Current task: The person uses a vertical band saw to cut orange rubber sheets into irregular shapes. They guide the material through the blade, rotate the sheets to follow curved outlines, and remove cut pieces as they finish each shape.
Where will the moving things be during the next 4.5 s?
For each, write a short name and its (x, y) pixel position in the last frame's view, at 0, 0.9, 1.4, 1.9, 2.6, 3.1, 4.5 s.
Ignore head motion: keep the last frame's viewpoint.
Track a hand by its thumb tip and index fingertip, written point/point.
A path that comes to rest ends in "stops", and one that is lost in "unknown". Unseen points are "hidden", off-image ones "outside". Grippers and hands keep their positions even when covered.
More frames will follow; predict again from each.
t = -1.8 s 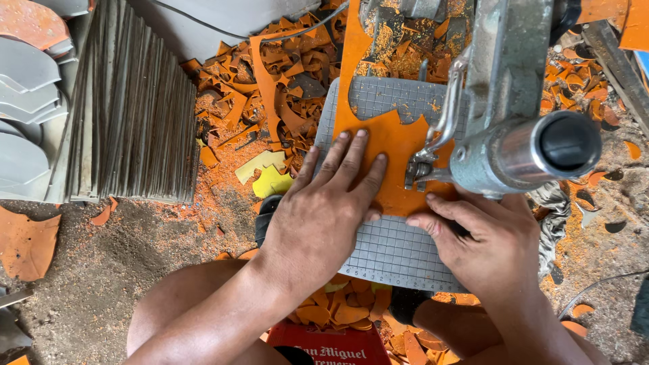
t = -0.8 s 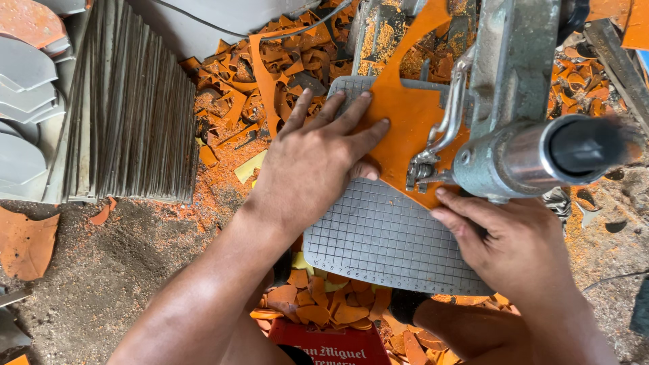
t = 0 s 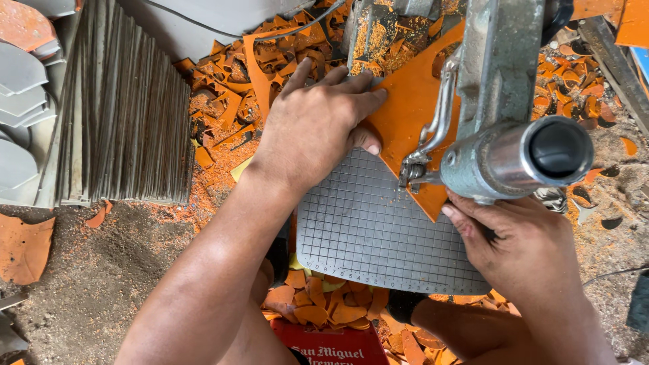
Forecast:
orange rubber sheet with long thin tail: (414, 106) (429, 67) hidden hidden hidden hidden hidden
small orange rubber piece: hidden (426, 199) (420, 205) (425, 202) (422, 199) (415, 198) (432, 171)
left hand: (373, 148)/(381, 93) (409, 118)/(427, 68) (391, 256)/(400, 203) (395, 261)/(402, 211) (398, 258)/(399, 201) (388, 257)/(392, 205) (376, 227)/(387, 177)
right hand: (450, 214)/(454, 191) (443, 218)/(456, 197) (454, 225)/(441, 204) (451, 222)/(442, 212) (445, 216)/(439, 202) (433, 209)/(431, 198) (435, 190)/(434, 179)

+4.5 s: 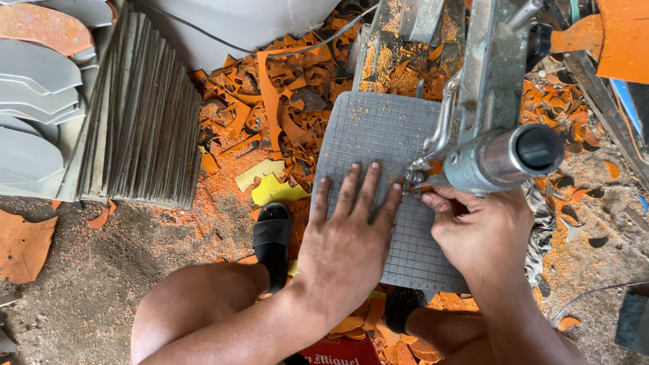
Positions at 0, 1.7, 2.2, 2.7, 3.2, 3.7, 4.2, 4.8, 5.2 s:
orange rubber sheet with long thin tail: hidden (466, 111) (453, 113) (580, 131) (467, 257) (369, 239) (371, 226) (366, 197) (367, 187)
left hand: (380, 228)/(392, 183) (297, 145)/(278, 128) (301, 173)/(282, 153) (348, 200)/(331, 176) (439, 329)/(407, 296) (311, 261)/(307, 237) (369, 275)/(378, 209) (336, 269)/(388, 177) (329, 251)/(395, 168)
right hand: (434, 197)/(434, 187) (431, 128)/(430, 128) (430, 152)/(448, 153) (536, 179)/(525, 177) outside/(329, 358) (441, 262)/(435, 239) (421, 248)/(425, 230) (417, 241)/(418, 215) (415, 236)/(417, 210)

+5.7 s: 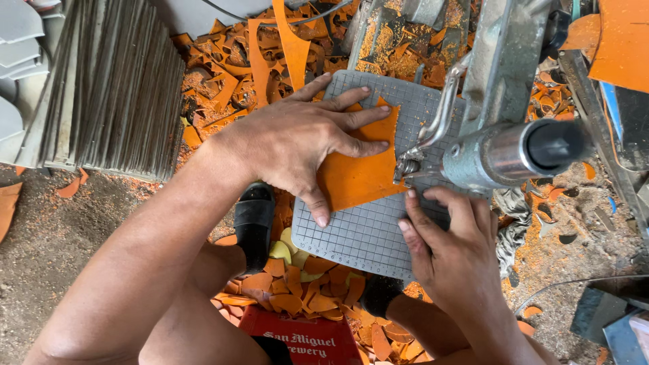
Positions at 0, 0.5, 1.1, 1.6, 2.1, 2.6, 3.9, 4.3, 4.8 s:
orange rubber sheet with long thin tail: (361, 166) (357, 170) (361, 183) (365, 189) (371, 197) (367, 199) (400, 219) (401, 212) (402, 204)
left hand: (309, 228)/(390, 150) (322, 236)/(383, 145) (364, 260)/(368, 154) (381, 258)/(366, 150) (405, 246)/(359, 159) (364, 240)/(347, 170) (329, 231)/(363, 191) (329, 221)/(366, 180) (340, 213)/(367, 176)
right hand: (400, 229)/(405, 197) (406, 219)/(410, 196) (405, 205)/(412, 182) (408, 195)/(414, 177) (408, 200)/(418, 173) (400, 230)/(403, 209) (387, 268)/(416, 243) (384, 258)/(412, 234) (389, 249)/(416, 222)

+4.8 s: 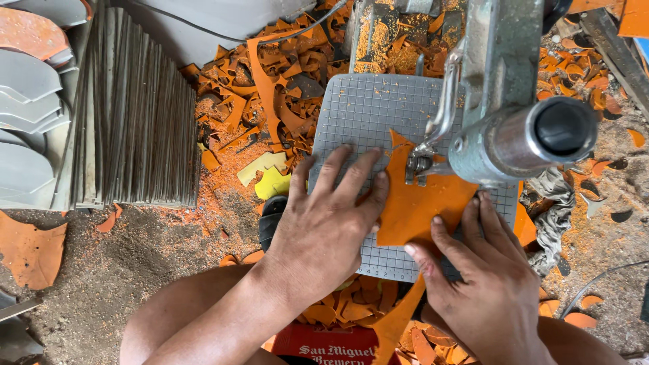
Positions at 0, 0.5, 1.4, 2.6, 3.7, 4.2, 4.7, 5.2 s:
orange rubber sheet with long thin tail: (420, 204) (420, 196) (425, 179) (392, 131) (387, 152) (384, 153) (391, 139) (383, 133)
left hand: (354, 221)/(378, 179) (368, 217)/(384, 167) (389, 204)/(380, 150) (357, 187)/(365, 156) (396, 210)/(389, 142) (401, 204)/(385, 137) (402, 194)/(383, 128) (404, 192)/(391, 132)
right hand: (412, 252)/(438, 220) (426, 236)/(444, 205) (440, 203)/(467, 175) (480, 151)/(477, 131) (461, 163)/(466, 136) (422, 227)/(431, 192) (424, 214)/(430, 179) (425, 207)/(430, 173)

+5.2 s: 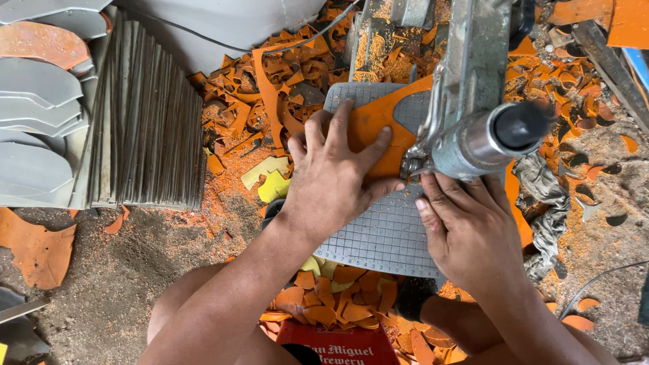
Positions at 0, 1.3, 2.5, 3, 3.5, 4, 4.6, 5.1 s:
orange rubber sheet with long thin tail: (379, 137) (346, 136) (350, 218) (415, 230) (427, 208) (427, 199) (431, 194) (431, 194)
curved orange rubber cutout: hidden (363, 170) (383, 256) hidden hidden hidden hidden hidden
left hand: (399, 191)/(387, 136) (315, 144)/(299, 125) (311, 199)/(331, 189) (348, 237)/(356, 227) (390, 234)/(373, 217) (394, 215)/(375, 202) (396, 208)/(381, 196) (390, 195)/(382, 171)
right hand: (419, 205)/(423, 174) (367, 255)/(376, 211) (455, 271)/(438, 246) (473, 263)/(428, 234) (450, 246)/(437, 207) (456, 202)/(446, 201) (460, 206)/(457, 206) (443, 218)/(460, 199)

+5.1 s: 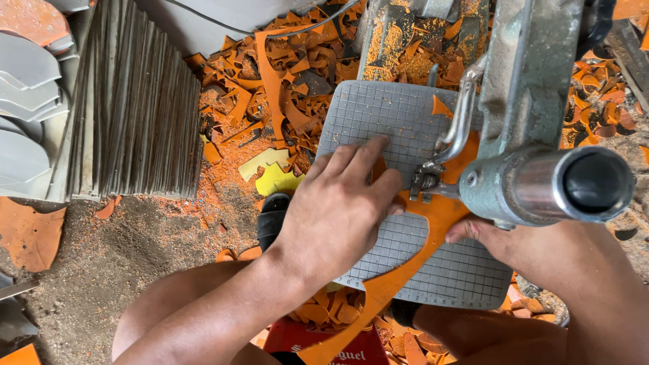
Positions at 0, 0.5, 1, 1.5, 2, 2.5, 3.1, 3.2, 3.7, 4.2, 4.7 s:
orange rubber sheet with long thin tail: (442, 210) (444, 209) (442, 212) (442, 209) (441, 224) (425, 225) (425, 221) (427, 219) (428, 211) (431, 204) (430, 195)
left hand: (397, 210)/(390, 183) (395, 194)/(384, 162) (390, 238)/(386, 217) (378, 220)/(384, 209) (378, 207)/(361, 186) (419, 291)/(380, 186) (426, 275)/(384, 177) (426, 272)/(384, 175) (426, 256)/(389, 156) (421, 240)/(406, 133) (411, 225)/(424, 127)
right hand: (452, 235)/(472, 214) (440, 232)/(461, 202) (416, 234)/(459, 191) (418, 227)/(470, 200) (498, 273)/(458, 237) (457, 274)/(444, 247) (442, 267)/(447, 238) (443, 263)/(449, 236) (444, 247)/(450, 223) (435, 235)/(446, 211) (425, 221)/(445, 204)

